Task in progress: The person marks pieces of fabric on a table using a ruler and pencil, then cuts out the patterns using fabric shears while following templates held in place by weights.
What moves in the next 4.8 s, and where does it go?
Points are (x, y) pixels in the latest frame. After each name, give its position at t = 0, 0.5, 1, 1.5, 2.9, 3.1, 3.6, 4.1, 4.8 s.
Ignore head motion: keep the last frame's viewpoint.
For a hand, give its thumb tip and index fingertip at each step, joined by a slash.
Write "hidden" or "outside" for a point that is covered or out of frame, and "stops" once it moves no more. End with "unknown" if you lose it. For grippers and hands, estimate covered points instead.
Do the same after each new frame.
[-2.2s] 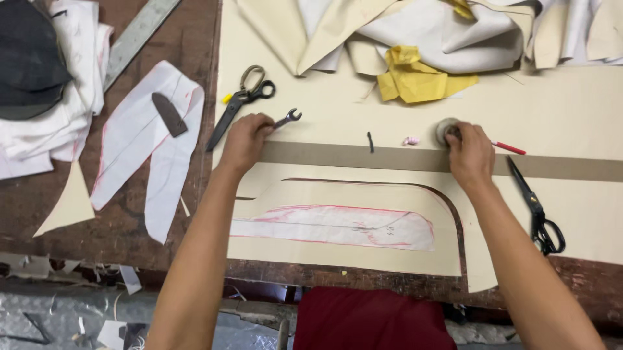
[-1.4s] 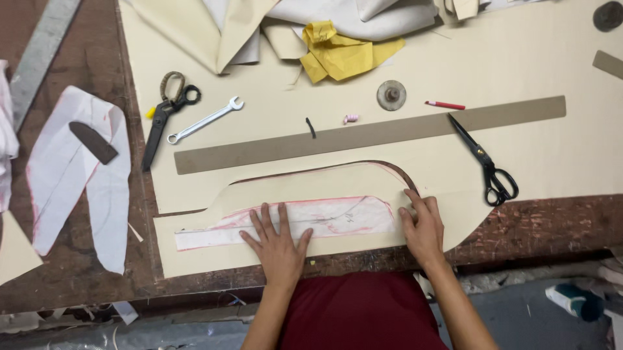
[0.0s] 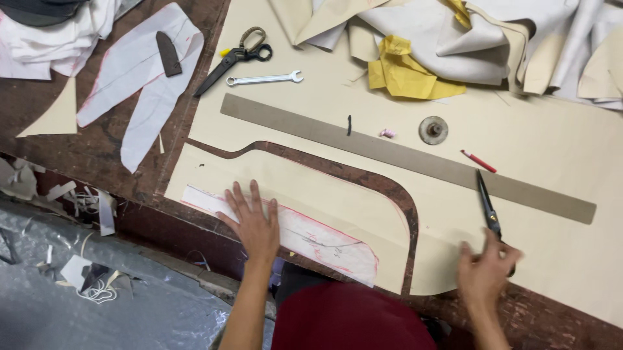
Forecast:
black fabric shears with gold pivot: (492, 216) (478, 230) (391, 225) (297, 184) (256, 174) (261, 171) (258, 164) (234, 155) (223, 147)
white paper template with red outline: (282, 229) (274, 239) stops
right hand: (464, 248)/(488, 235) (487, 265)/(507, 254) (417, 210)/(409, 210) (383, 191)/(378, 194) (350, 181)/(344, 183) (353, 173)/(346, 175) (351, 159)/(343, 163) (327, 148)/(323, 153) (317, 144)/(312, 146)

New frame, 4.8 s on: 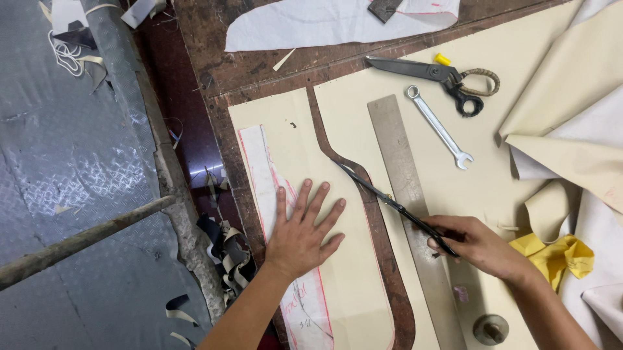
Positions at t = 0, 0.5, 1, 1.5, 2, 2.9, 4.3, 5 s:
black fabric shears with gold pivot: (394, 204) (393, 199) outside outside outside outside outside outside
cut-out cream fabric piece: (317, 235) (317, 235) (317, 235) (317, 235) (356, 233) (358, 236) (361, 245) (381, 268)
white paper template with red outline: (289, 245) (289, 245) (289, 245) (289, 245) (346, 245) (357, 244) (358, 242) (375, 258)
left hand: (342, 237)/(344, 199) (341, 236)/(341, 199) (347, 221)/(347, 185) (351, 212)/(350, 185) (361, 281)/(378, 258) (343, 264)/(361, 242) (317, 185)/(320, 149) (335, 221)/(350, 201)
right hand: (430, 240)/(416, 224) (428, 241)/(415, 228) outside outside outside outside (352, 322)/(368, 308) outside

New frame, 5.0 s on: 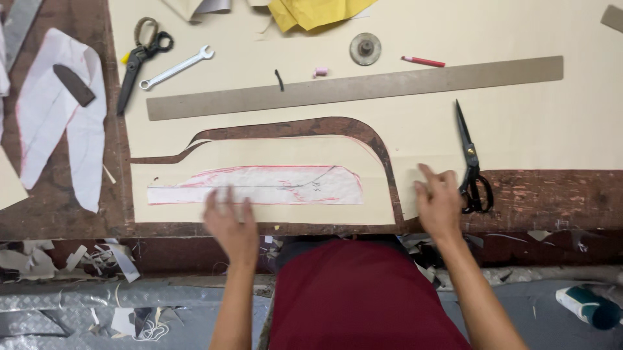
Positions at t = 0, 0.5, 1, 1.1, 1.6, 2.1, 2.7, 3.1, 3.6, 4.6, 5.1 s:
black fabric shears with gold pivot: (470, 156) (475, 154) (466, 183) (454, 214) (412, 257) (409, 240) (404, 230) (408, 233) (408, 242) (399, 240) (417, 236)
left hand: (249, 200)/(230, 185) (342, 198)/(337, 177) (342, 200)/(338, 181) (343, 202)/(338, 181) (342, 206)/(344, 179) (345, 205)/(348, 178) (343, 203)/(345, 177) (343, 204)/(347, 177) (341, 203)/(345, 176) (351, 198)/(349, 176) (353, 198)/(346, 167)
right hand: (416, 186)/(422, 168) (467, 201)/(491, 181) (460, 226)/(463, 214) (454, 257)/(444, 246) (431, 300)/(416, 289) (426, 283)/(414, 271) (417, 272)/(407, 257) (422, 273)/(413, 259) (422, 284)/(415, 273) (413, 284)/(405, 271) (430, 285)/(429, 260)

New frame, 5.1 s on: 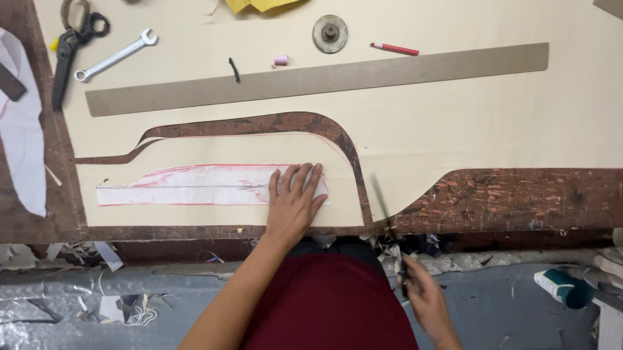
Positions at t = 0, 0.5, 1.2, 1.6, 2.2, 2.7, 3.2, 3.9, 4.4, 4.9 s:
black fabric shears with gold pivot: (392, 233) (426, 159) (416, 152) stops
left hand: (325, 197)/(317, 165) (303, 186)/(303, 168) (321, 167)/(317, 135) (317, 164)/(314, 134) (314, 175)/(312, 145) (309, 169)/(311, 143) (314, 171)/(314, 143) (315, 171)/(312, 141) stops
right hand: (406, 280)/(405, 254) (406, 208)/(418, 184) (312, 202)/(315, 183) (311, 201)/(314, 178) (310, 201)/(313, 178) (316, 203)/(311, 181) (315, 202)/(310, 181) (321, 204)/(311, 182) (338, 206)/(334, 186) (383, 199)/(392, 176)

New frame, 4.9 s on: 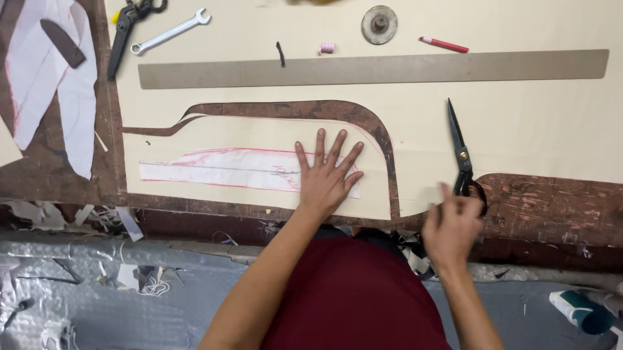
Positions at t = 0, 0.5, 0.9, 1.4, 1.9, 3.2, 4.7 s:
left hand: (362, 173)/(361, 143) (362, 176)/(361, 144) (303, 225)/(293, 199) (304, 226)/(289, 201) (306, 226)/(288, 200) (305, 223)/(287, 198) (362, 169)/(365, 140)
right hand: (430, 208)/(441, 186) (361, 209)/(355, 190) (362, 217)/(355, 195) (362, 217)/(356, 196) (360, 218)/(353, 195) (360, 214)/(353, 193) (359, 213)/(352, 191)

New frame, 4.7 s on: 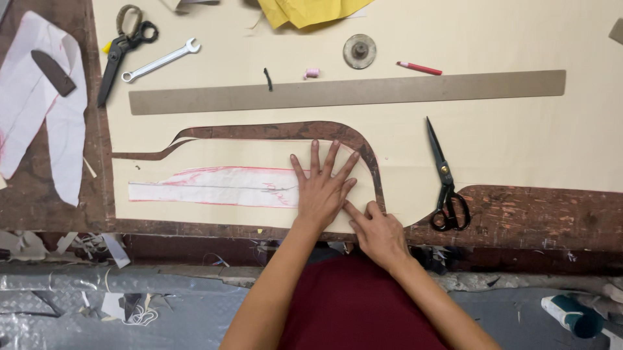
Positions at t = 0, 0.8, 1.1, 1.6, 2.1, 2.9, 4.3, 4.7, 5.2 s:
black fabric shears with gold pivot: (445, 174) (445, 174) (445, 174) (445, 174) (452, 175) (411, 264) (404, 246) (405, 239) (407, 227)
left hand: (355, 180)/(357, 153) (353, 178)/(352, 150) (340, 190)/(341, 176) (346, 195)/(344, 174) (346, 198)/(344, 177) (350, 191)/(348, 169) stops
right hand: (353, 223)/(345, 202) (354, 223)/(346, 202) (356, 222)/(348, 201) (364, 228)/(357, 209) (449, 225)/(467, 205) (431, 305)/(417, 294) (413, 284)/(407, 270) (418, 279)/(414, 264) (424, 265)/(418, 252)

